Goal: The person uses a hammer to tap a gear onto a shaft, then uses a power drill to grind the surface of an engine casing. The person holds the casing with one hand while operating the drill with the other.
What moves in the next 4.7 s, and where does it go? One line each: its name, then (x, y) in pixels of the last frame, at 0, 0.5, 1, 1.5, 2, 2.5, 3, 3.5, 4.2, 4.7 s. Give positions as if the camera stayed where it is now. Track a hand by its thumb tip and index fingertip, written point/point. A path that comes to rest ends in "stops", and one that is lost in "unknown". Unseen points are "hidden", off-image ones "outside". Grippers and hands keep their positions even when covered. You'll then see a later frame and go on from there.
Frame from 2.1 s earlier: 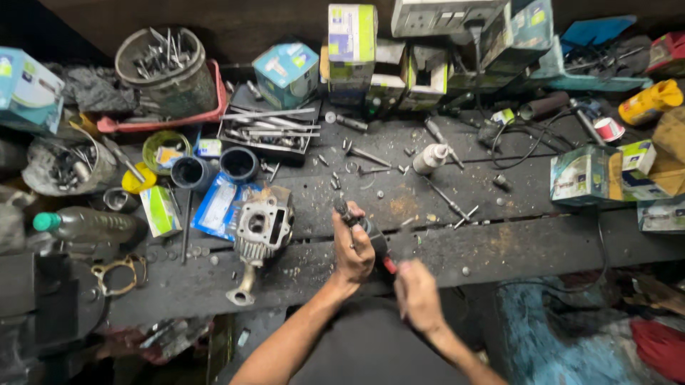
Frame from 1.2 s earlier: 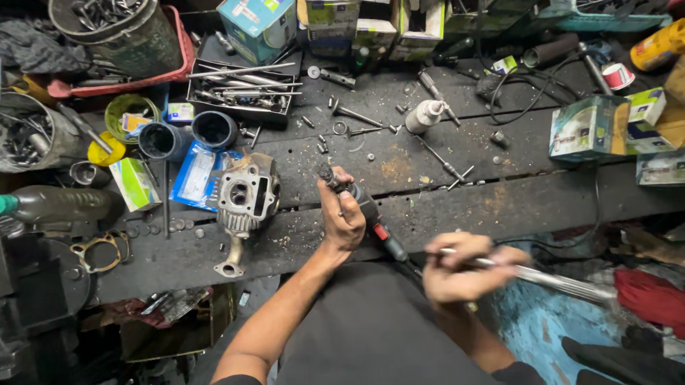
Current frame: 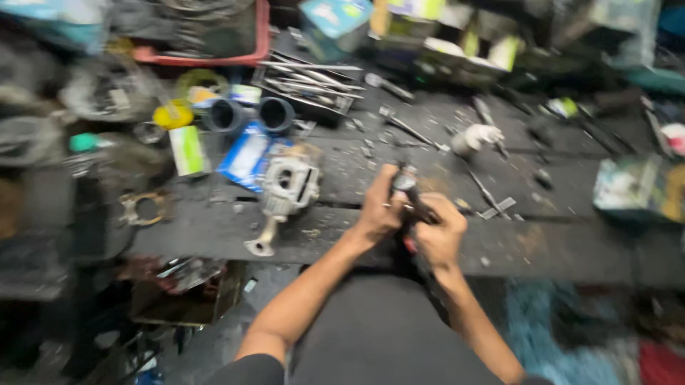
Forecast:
grey electric drill: (407, 214) (382, 191) (378, 190) (401, 229) (400, 221) (402, 222) (403, 220) (399, 215) (392, 199) (349, 228)
long steel punch: (412, 198) (459, 220) (520, 250) (604, 290) (439, 204) (427, 121) stops
T-shaped chuck key: (394, 205) (404, 191) (398, 188) (398, 201) (397, 213) (394, 213) (416, 199) (412, 169) stops
left hand: (405, 187)/(402, 169) (387, 184)/(383, 173) (381, 181)/(378, 172) (395, 200)/(396, 182) (391, 197)/(393, 183) (393, 197)/(390, 185) (400, 210)/(390, 178) (400, 201)/(393, 171) (393, 177)/(390, 167) (311, 182)/(340, 194)
right hand: (422, 217)/(417, 199) (401, 198)/(400, 186) (381, 199)/(378, 201) (577, 302)/(539, 280) (432, 216)/(428, 226) (439, 172)/(447, 158) (435, 199)/(426, 202) (436, 210)/(427, 202) (399, 262)/(413, 213) (397, 286)/(384, 240)

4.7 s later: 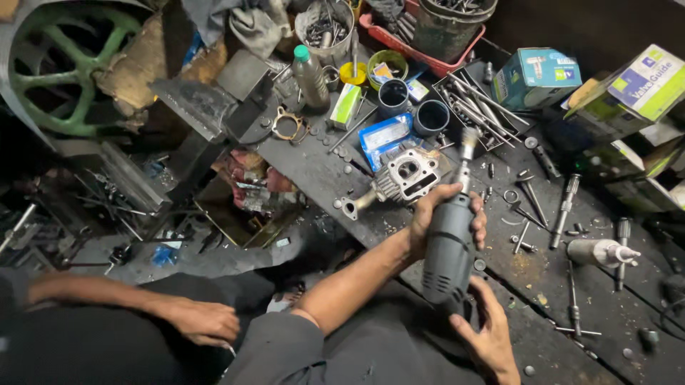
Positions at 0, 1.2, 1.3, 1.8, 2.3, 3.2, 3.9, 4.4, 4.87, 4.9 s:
grey electric drill: (449, 246) (567, 315) (557, 315) (511, 319) (509, 310) (490, 221) (442, 215) (443, 213) (472, 220) (476, 221)
finned engine casing with pipe: (408, 176) (403, 180) (407, 177) (420, 226) (422, 232) (417, 231) (408, 231) (407, 231) (411, 226) (412, 227)
left hand: (455, 186)/(472, 212) (412, 195)/(385, 147) (414, 197)/(392, 148) (404, 200)/(404, 170) (367, 151)/(399, 162) (371, 152)/(395, 171) (367, 148)/(386, 170) (368, 147)/(387, 172) (368, 153)/(383, 172) (368, 154)/(382, 172)
right hand: (450, 325)/(462, 280) (517, 361)/(539, 341) (515, 367)/(532, 342) (515, 372)/(528, 350) (534, 369)/(538, 319) (541, 253)/(517, 213) (478, 228)/(476, 208) (485, 224)/(478, 208) (534, 251)/(507, 218) (539, 253)/(511, 219)

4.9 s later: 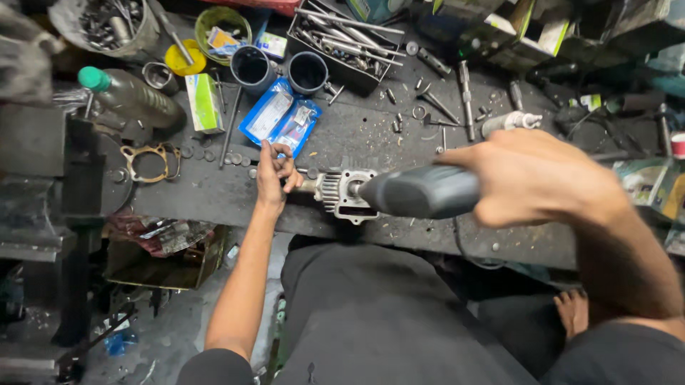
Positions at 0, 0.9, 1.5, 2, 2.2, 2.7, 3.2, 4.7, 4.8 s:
grey electric drill: (420, 191) (372, 184) (379, 220) (360, 233) (352, 229) (394, 219) (404, 220) (498, 249) (496, 245)
finned engine casing with pipe: (348, 194) (349, 197) (352, 198) (357, 197) (356, 196) (354, 190) (354, 194) (364, 197) (362, 196)
left hand: (261, 144)/(289, 155) (267, 155)/(292, 174) (259, 162)/(285, 176) (260, 161)/(288, 173) (259, 162)/(289, 174) (258, 163)/(289, 174) (261, 163)/(290, 174) (287, 196)/(291, 190) (284, 192)/(292, 188)
right hand: (496, 207)/(449, 170) (436, 192)/(407, 166) (443, 217)/(413, 190) (421, 231)/(400, 200) (406, 229)/(392, 200) (471, 233)/(434, 197) (475, 232)/(439, 197) (529, 313)/(512, 264) (526, 311)/(509, 265)

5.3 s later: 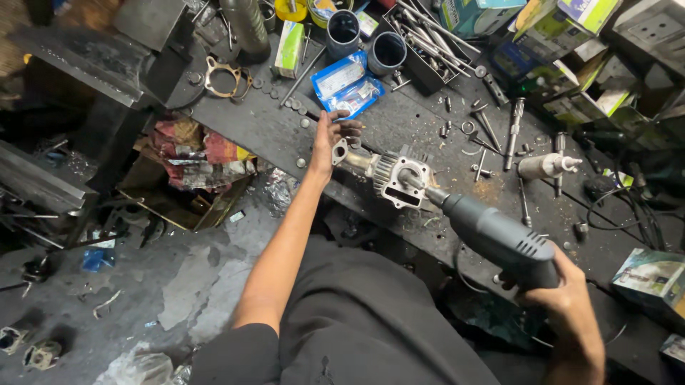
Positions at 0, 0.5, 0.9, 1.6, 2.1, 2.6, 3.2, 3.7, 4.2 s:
grey electric drill: (492, 235) (495, 222) (488, 203) (476, 170) (478, 150) (466, 131) (448, 129) (439, 160) (413, 100)
finned engine casing with pipe: (400, 180) (397, 178) (385, 179) (383, 178) (383, 180) (381, 181) (384, 183) (380, 184) (381, 178)
left hand: (323, 111)/(348, 112) (335, 110)/(361, 114) (334, 126)/(349, 136) (325, 151)/(333, 166) (325, 153)/(331, 169) (325, 156)/(330, 171) (324, 158)/(328, 173) (322, 158)/(327, 173) (312, 154)/(318, 168)
right hand: (526, 297)/(521, 247) (526, 275)/(520, 232) (530, 251)/(520, 214) (521, 205)/(508, 167) (528, 179)/(509, 145) (513, 159)/(494, 124) (506, 156)/(485, 112) (505, 179)/(478, 153) (469, 98)/(452, 85)

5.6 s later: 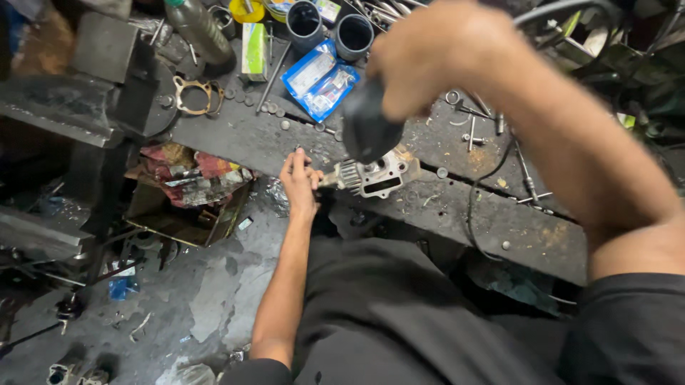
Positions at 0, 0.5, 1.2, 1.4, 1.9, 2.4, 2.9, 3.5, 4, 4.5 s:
grey electric drill: (370, 120) (421, 202) (386, 97) (363, 118) (417, 212) (413, 104) (365, 218) (462, 240) (505, 255) (449, 221)
finned engine casing with pipe: (372, 174) (370, 173) (370, 172) (370, 175) (367, 174) (367, 173) (360, 172) (368, 171) (368, 140) (345, 142)
left hand: (298, 151)/(308, 164) (299, 151)/(309, 164) (298, 149)/(306, 151) (298, 148)/(306, 149) (301, 149)/(309, 153) (298, 149)/(307, 154) (297, 147)/(305, 150) (279, 160)/(297, 150) (342, 107)/(342, 115) (337, 127)/(335, 102)
right hand: (423, 107)/(400, 91) (471, 234)/(443, 175) (447, 92)/(421, 75) (406, 109)/(397, 105) (478, 254)/(447, 186) (468, 109)/(443, 92) (395, 232)/(383, 194) (466, 293)/(477, 248) (499, 309)/(503, 280) (459, 271)/(466, 237)

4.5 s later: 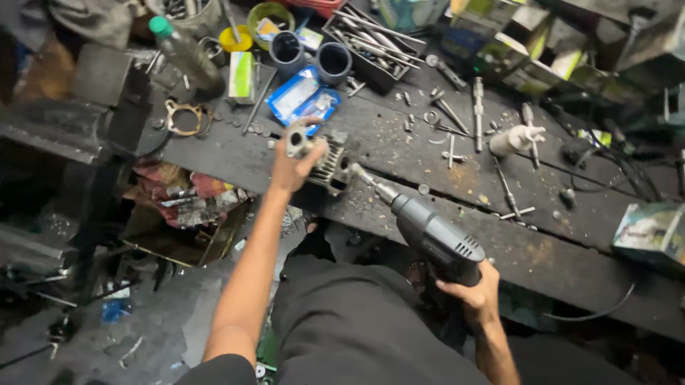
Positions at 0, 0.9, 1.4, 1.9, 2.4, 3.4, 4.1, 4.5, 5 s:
grey electric drill: (435, 235) (423, 192) (427, 213) (436, 246) (464, 211) (412, 193) (449, 244) (422, 251) (444, 223)
finned engine casing with pipe: (329, 161) (329, 144) (323, 146) (329, 154) (325, 138) (326, 128) (328, 154) (330, 155) (337, 139)
left hand: (320, 147)/(319, 124) (334, 136)/(335, 124) (322, 138)/(329, 127) (320, 143)/(329, 130) (326, 132)/(331, 116) (329, 123)/(331, 118) (325, 149)/(336, 136) (328, 145)/(340, 132) (336, 137)/(344, 123)
right hand: (445, 286)/(452, 252) (475, 219)/(433, 159) (445, 254)/(449, 206) (442, 295)/(457, 256) (486, 252)/(487, 195) (464, 219)/(427, 160) (456, 292)/(471, 240) (450, 282)/(442, 233) (475, 258)/(462, 203)

